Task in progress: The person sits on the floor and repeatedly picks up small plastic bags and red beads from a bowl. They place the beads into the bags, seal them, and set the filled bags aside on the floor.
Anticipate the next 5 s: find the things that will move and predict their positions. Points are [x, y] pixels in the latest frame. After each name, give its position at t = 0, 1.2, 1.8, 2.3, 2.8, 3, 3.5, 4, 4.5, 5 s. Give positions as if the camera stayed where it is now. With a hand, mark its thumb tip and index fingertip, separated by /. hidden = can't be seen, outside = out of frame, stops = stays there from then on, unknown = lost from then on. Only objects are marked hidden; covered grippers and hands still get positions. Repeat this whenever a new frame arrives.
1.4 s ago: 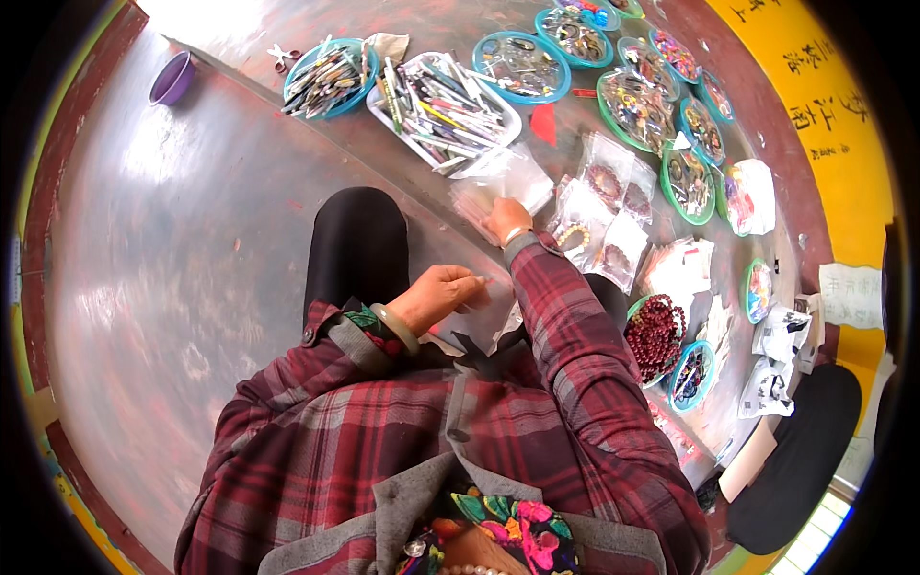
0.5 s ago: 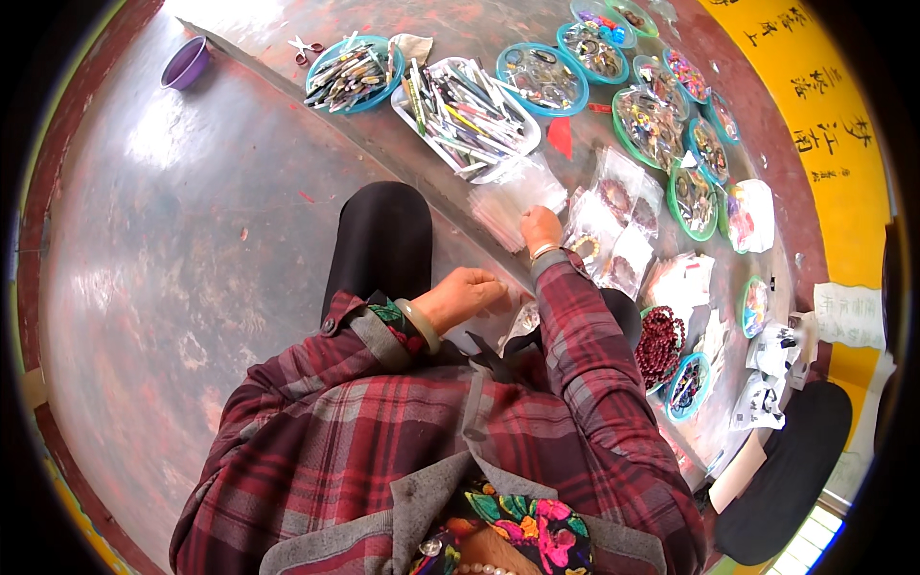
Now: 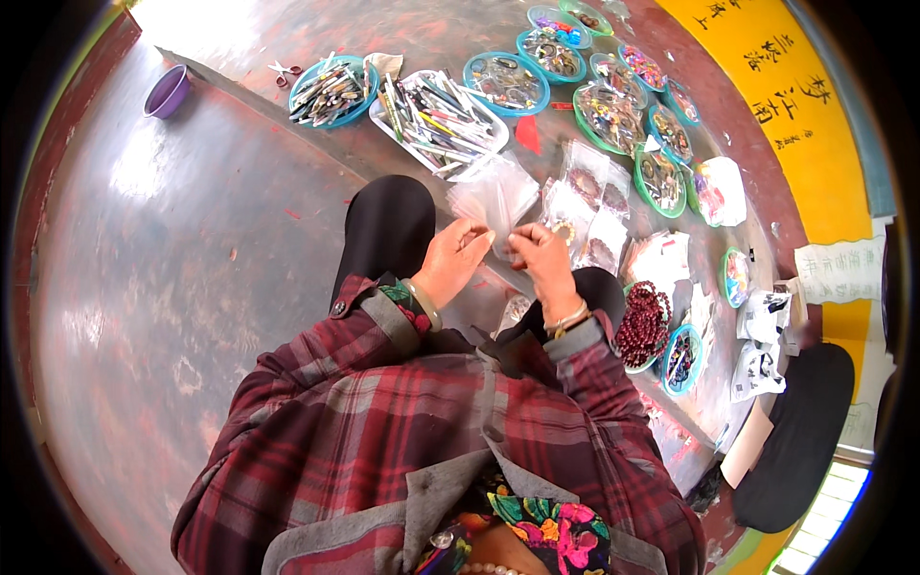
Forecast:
clear plastic zip bag: [499, 218] [502, 245] [506, 249] [492, 270] [488, 278] [490, 278] [490, 280] [497, 274] [500, 276] [509, 280]
left hand: [490, 237]/[487, 236] [500, 257]/[505, 259] [499, 255]/[492, 259] [491, 257]/[484, 225] [480, 255]/[480, 249] [482, 259]/[480, 254] [480, 265]/[483, 259] [483, 259]/[482, 253] [484, 261]/[484, 255] [492, 267]/[491, 262]
right hand: [513, 236]/[510, 238] [516, 259]/[507, 260] [515, 257]/[514, 259] [511, 264]/[510, 265] [505, 274]/[506, 271] [509, 273]/[510, 268] [520, 272]/[510, 259] [623, 271]/[626, 265] [636, 330]/[638, 327] [678, 317]/[680, 312]

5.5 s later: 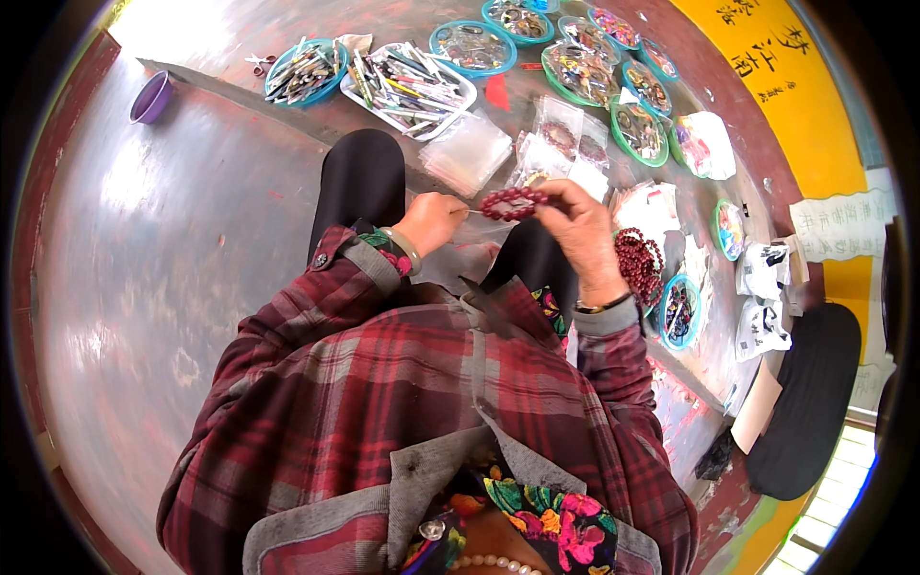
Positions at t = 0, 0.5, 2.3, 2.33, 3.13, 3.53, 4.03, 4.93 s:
clear plastic zip bag: [483, 227] [481, 246] [486, 194] [485, 193] [563, 185] [598, 164] [593, 148] [597, 140]
dark red bead bracelet: [512, 204] [490, 227] [486, 219] [486, 219] [569, 196] [600, 174] [593, 162] hidden
left hand: [465, 213]/[466, 213] [468, 218]/[472, 217] [465, 207]/[480, 203] [465, 206]/[481, 202] [429, 169]/[449, 177] [454, 185]/[471, 200] [467, 189]/[480, 201] [469, 219]/[470, 238]
right hand: [539, 208]/[537, 193] [506, 228]/[500, 218] [514, 214]/[501, 210] [513, 214]/[500, 210] [595, 192]/[585, 185] [618, 164]/[612, 163] [606, 153]/[603, 153] [543, 111]/[546, 120]

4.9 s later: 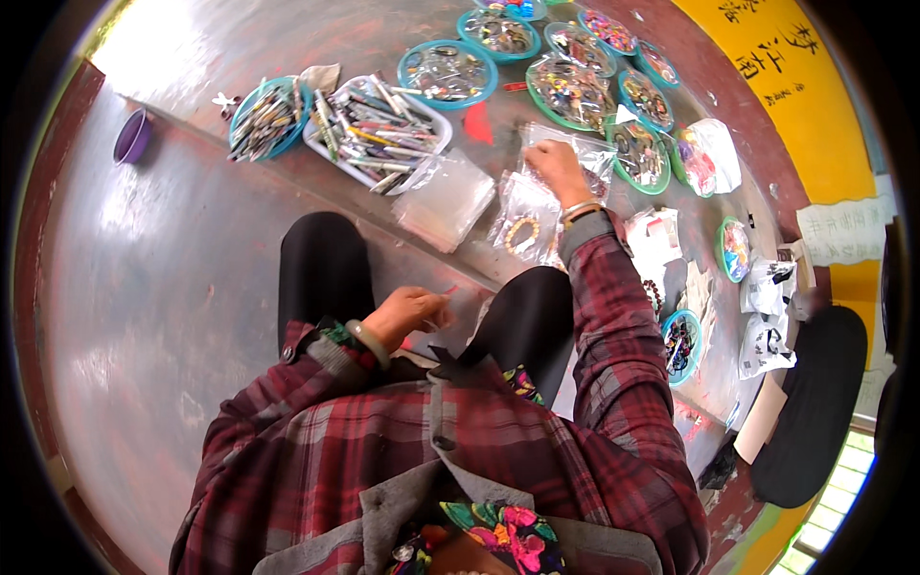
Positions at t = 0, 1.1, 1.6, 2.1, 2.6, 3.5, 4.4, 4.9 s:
clear plastic zip bag: hidden [446, 195] [446, 196] [452, 188] [442, 253] [443, 296] [428, 293] [440, 286]
left hand: [441, 298]/[444, 316] [437, 308]/[437, 324] [438, 309]/[437, 325] [436, 305]/[437, 320] [435, 281]/[423, 241] [426, 288]/[430, 280] [415, 284]/[427, 274] [413, 278]/[420, 271]
right hand: [526, 152]/[530, 160] [441, 227]/[446, 226] [439, 228]/[445, 230] [469, 199]/[467, 199] [455, 285]/[458, 275] [468, 292]/[462, 282] [453, 295]/[440, 280] [441, 312]/[434, 298]

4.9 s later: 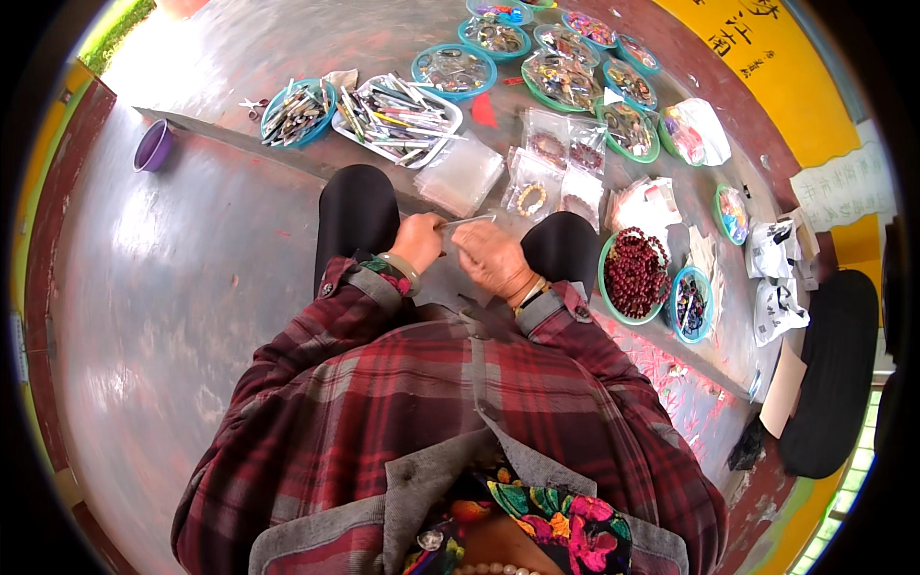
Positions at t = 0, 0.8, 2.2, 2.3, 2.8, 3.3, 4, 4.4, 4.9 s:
clear plastic zip bag: [463, 230] [467, 221] [463, 208] [462, 197] [469, 238] [448, 251] [470, 237] [473, 242] [476, 244]
left hand: [437, 230]/[443, 226] [427, 196]/[427, 190] [413, 196]/[418, 203] [409, 196]/[413, 198] [455, 244]/[457, 226] [438, 239]/[436, 235] [445, 236]/[440, 236] [448, 240]/[445, 238] [451, 242]/[446, 243]
right hand: [466, 244]/[460, 230] [497, 220]/[479, 210] [532, 198]/[504, 192] [525, 201]/[503, 190] [468, 262]/[471, 260] [457, 275]/[441, 256] [647, 280]/[653, 275] [652, 291]/[653, 290] [678, 265]/[680, 261]

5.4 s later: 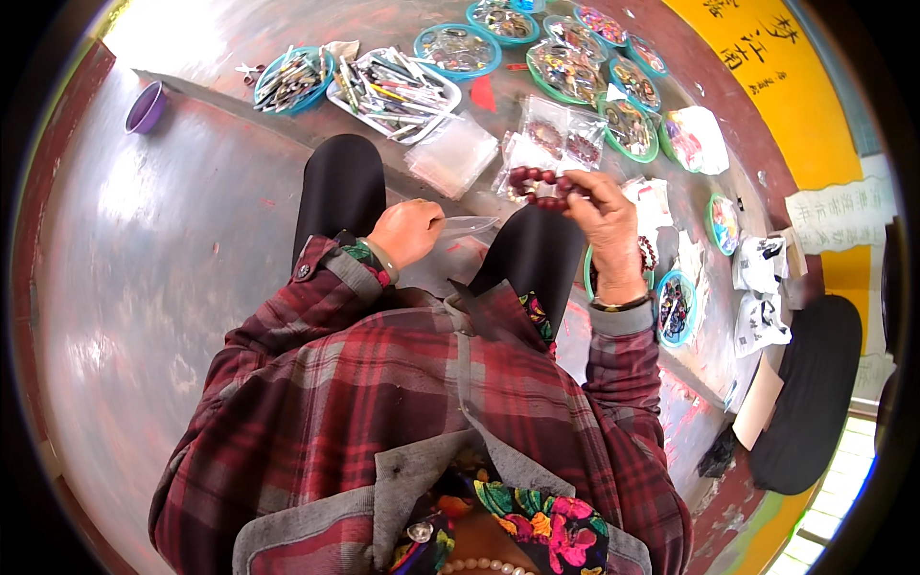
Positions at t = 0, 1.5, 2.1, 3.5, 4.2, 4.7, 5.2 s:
clear plastic zip bag: [469, 230] [449, 229] [435, 211] [465, 209] [454, 212] [443, 221] [441, 212]
dark red bead bracelet: [542, 188] hidden [440, 253] [440, 243] [446, 235] [420, 250] [451, 232]
left hand: [440, 220]/[437, 219] [440, 214]/[440, 215] [412, 144]/[434, 154] [455, 210]/[467, 219] [446, 205]/[467, 202] [428, 173]/[461, 180] [395, 159]/[442, 169]
right hand: [574, 197]/[567, 177] [494, 222]/[489, 198] [474, 249]/[466, 233] [518, 206]/[501, 203] [524, 206]/[512, 196] [501, 239]/[488, 210] [493, 224]/[486, 212]

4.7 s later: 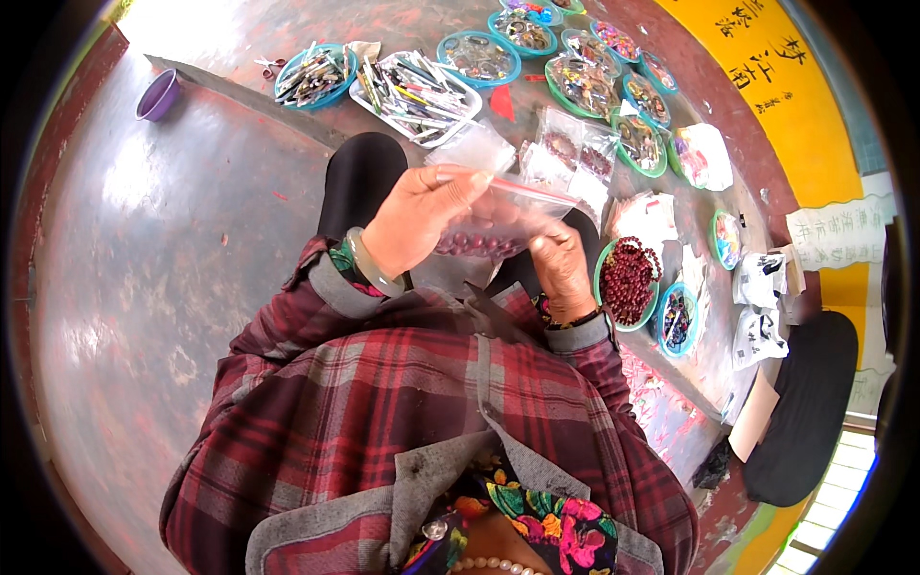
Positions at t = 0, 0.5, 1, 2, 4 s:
clear plastic zip bag: [503, 218] [484, 213] [509, 201] [544, 188] [539, 167]
dark red bead bracelet: [479, 244] [495, 232] [521, 208] [547, 198] [538, 179]
left hand: [470, 175]/[499, 184] [428, 160]/[472, 173] [457, 203]/[475, 210] [450, 203]/[464, 214] [426, 199]/[431, 215]
right hand: [531, 243]/[518, 215] [519, 229]/[513, 217] [532, 216]/[526, 201] [556, 209]/[550, 207] [472, 186]/[473, 191]

